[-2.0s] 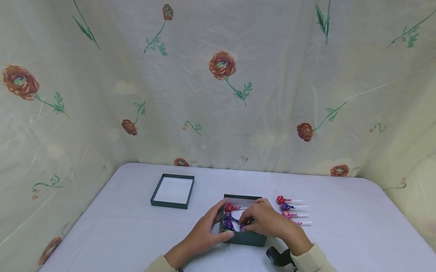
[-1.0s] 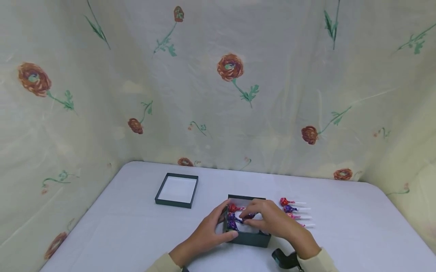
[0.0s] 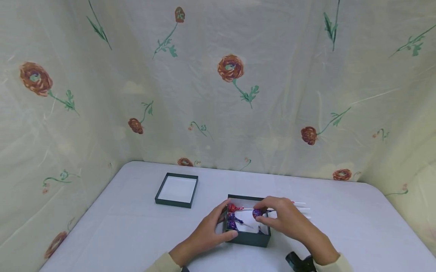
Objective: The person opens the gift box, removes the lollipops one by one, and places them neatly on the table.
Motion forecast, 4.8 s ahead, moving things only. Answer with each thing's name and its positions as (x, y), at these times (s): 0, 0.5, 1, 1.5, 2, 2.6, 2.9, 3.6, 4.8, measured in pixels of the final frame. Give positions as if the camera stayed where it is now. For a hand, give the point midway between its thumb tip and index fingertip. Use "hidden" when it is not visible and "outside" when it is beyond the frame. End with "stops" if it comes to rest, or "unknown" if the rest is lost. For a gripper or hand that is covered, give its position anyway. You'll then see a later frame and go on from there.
purple lollipop: (259, 213) (279, 215) (292, 222) (296, 226) (298, 229) (297, 231) (297, 231) (298, 232) (299, 235)
right hand: (256, 209) (275, 211) (286, 217) (291, 223) (291, 224) (291, 227) (291, 228) (291, 228) (289, 225)

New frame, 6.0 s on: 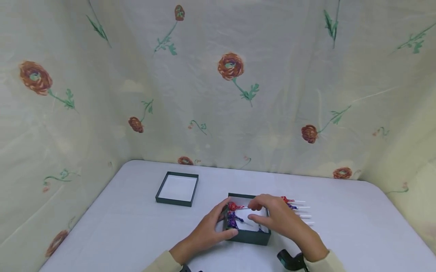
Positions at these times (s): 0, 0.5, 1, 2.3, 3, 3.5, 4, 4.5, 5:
right hand: (250, 208) (241, 207) (237, 210) (235, 217) (237, 215) (236, 213) (237, 213) (237, 215) (237, 217)

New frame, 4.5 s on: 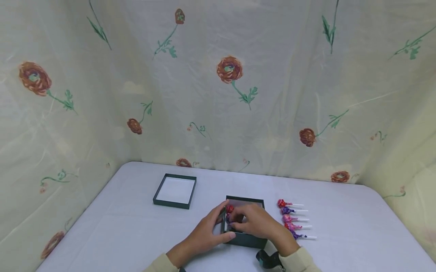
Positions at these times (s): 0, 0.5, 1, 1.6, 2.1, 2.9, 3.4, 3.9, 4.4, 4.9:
purple lollipop: (231, 224) (232, 225) (232, 225) (233, 221) (234, 216) (245, 208) (253, 204) (278, 198) (295, 196) (304, 197)
right hand: (235, 218) (234, 220) (234, 220) (234, 216) (235, 210) (244, 204) (254, 199) (277, 194) (292, 192) (301, 192)

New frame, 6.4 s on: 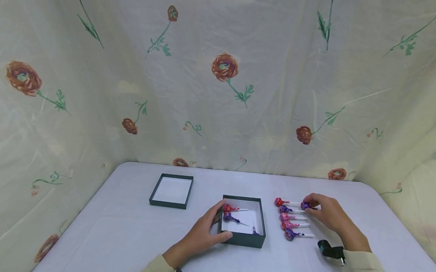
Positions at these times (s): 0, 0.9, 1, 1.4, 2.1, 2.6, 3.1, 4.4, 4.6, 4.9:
right hand: (302, 201) (302, 202) (302, 202) (302, 201) (296, 197) (283, 197) (269, 199) (239, 202) (236, 204) (233, 205)

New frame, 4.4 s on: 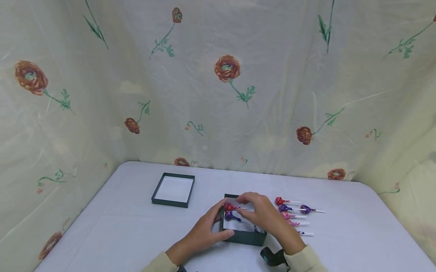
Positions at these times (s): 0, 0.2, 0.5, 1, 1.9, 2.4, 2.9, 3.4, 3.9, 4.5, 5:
purple and pink lollipop: (230, 216) (230, 216) (230, 216) (229, 216) (229, 220) (230, 220) (230, 221) (230, 217) (231, 213) (237, 205) (249, 197)
right hand: (240, 201) (237, 203) (235, 204) (234, 207) (234, 213) (233, 214) (233, 214) (233, 212) (233, 208) (239, 201) (250, 193)

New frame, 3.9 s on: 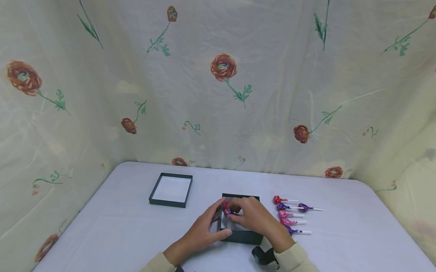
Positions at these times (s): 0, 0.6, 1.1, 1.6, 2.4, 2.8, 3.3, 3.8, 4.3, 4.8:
purple and pink lollipop: (229, 212) (234, 204) (247, 196) (260, 194) (292, 199) (302, 201) (305, 204) (307, 207) (308, 210) (307, 213)
right hand: (231, 208) (237, 200) (247, 192) (260, 191) (290, 195) (298, 196) (303, 199) (304, 203) (305, 207) (305, 208)

